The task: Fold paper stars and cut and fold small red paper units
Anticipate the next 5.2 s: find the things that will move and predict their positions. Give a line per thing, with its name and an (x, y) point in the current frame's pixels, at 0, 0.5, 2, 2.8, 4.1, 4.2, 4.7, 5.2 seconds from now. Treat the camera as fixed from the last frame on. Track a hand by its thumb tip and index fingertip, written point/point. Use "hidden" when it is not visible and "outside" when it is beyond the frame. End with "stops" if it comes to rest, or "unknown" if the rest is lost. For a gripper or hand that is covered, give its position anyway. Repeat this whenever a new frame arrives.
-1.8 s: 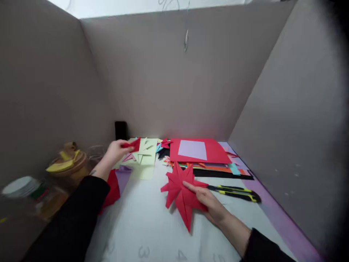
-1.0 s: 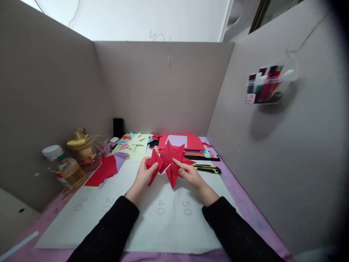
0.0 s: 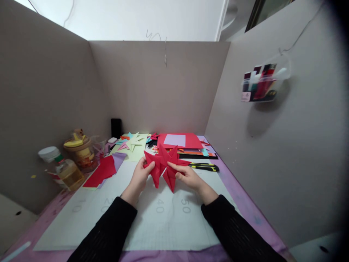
red multi-pointed paper star: (168, 164) (166, 166) (165, 165) (164, 167) (165, 171) stops
left hand: (156, 161)/(153, 158) (159, 163)/(158, 163) (158, 161)/(155, 165) (161, 164)/(156, 159) (158, 168)/(162, 151) (158, 169)/(161, 151) (158, 168)/(154, 147) (156, 164)/(143, 146)
right hand: (176, 175)/(168, 162) (177, 175)/(167, 164) (175, 171)/(166, 163) (174, 172)/(164, 166) (173, 173)/(164, 170) (173, 173)/(164, 170) (172, 180)/(164, 177) (173, 178)/(165, 172)

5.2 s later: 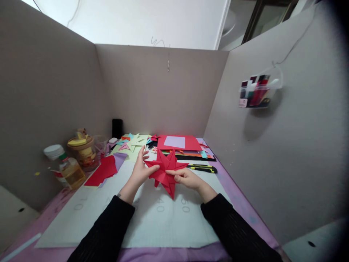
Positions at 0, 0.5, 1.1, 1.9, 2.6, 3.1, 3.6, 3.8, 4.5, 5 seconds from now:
left hand: (158, 165)/(145, 146) (154, 163)/(157, 166) (155, 165)/(155, 167) (151, 160)/(152, 161) (153, 163)/(153, 163) (154, 156)/(152, 158) (158, 162)/(160, 156) (159, 164)/(159, 159) (161, 166)/(158, 168) (156, 158)/(156, 163)

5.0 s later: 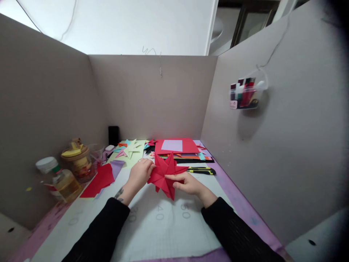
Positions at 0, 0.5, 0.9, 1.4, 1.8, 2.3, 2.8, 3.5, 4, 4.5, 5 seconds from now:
red multi-pointed paper star: (165, 174) (165, 175) (165, 175) (161, 173) (156, 172) (157, 175) (152, 167) (154, 171) (156, 174) (155, 171) (152, 170)
left hand: (153, 164)/(153, 169) (159, 168)/(151, 169) (157, 170)/(158, 169) (159, 173)/(158, 167) (154, 172)/(153, 167) (155, 174)/(155, 169) (147, 167)/(146, 165) unknown
right hand: (173, 186)/(165, 176) (172, 187)/(164, 178) (173, 185)/(165, 176) (173, 182)/(164, 171) (177, 170)/(172, 159) (168, 179)/(164, 175) (174, 170)/(169, 162) (169, 178)/(169, 163) (163, 178)/(163, 162) (159, 189)/(154, 181) (181, 163)/(179, 161)

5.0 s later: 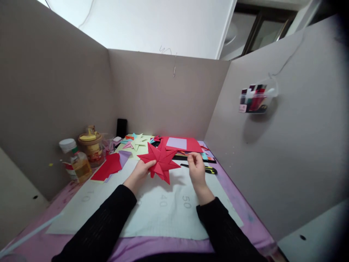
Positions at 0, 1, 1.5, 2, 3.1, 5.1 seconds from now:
red multi-pointed paper star: (160, 161) (160, 181) (161, 179) (163, 173) (163, 170) (169, 162)
left hand: (157, 161)/(157, 160) (159, 178)/(163, 170) (156, 166)/(157, 162) (164, 170)/(162, 161) (162, 174)/(153, 155) unknown
right hand: (188, 157)/(186, 155) (174, 172)/(159, 177) (173, 173)/(161, 175) (176, 167)/(163, 167) (175, 169)/(164, 167) (181, 163)/(170, 161)

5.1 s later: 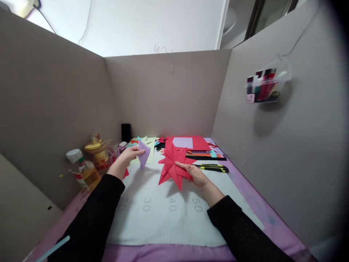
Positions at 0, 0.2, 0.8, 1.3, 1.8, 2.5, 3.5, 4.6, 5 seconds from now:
red multi-pointed paper star: (174, 164) (176, 163) (173, 166) (172, 168) (172, 170) (170, 171) (170, 173) stops
folded lavender paper unit: hidden (153, 158) (159, 166) (160, 169) (163, 172) (162, 171) (162, 175) stops
right hand: (186, 165)/(175, 163) (182, 169)/(175, 163) (178, 175)/(172, 166) (178, 178)/(171, 169) (178, 180)/(169, 172) (178, 179)/(168, 171) (179, 181)/(169, 172) (178, 183)/(170, 174) (178, 184)/(170, 175)

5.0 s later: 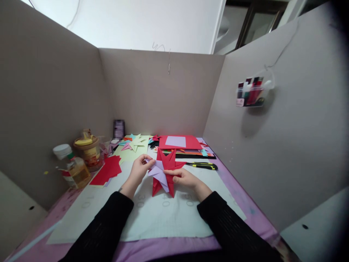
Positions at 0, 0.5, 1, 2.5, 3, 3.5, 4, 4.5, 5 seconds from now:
left hand: (156, 160)/(152, 161) (155, 162)/(155, 158) (154, 162)/(153, 164) (156, 165)/(157, 159) (157, 168)/(158, 168) (151, 159)/(152, 162) (156, 161)/(153, 167) (157, 161)/(154, 162) (163, 167)/(160, 162)

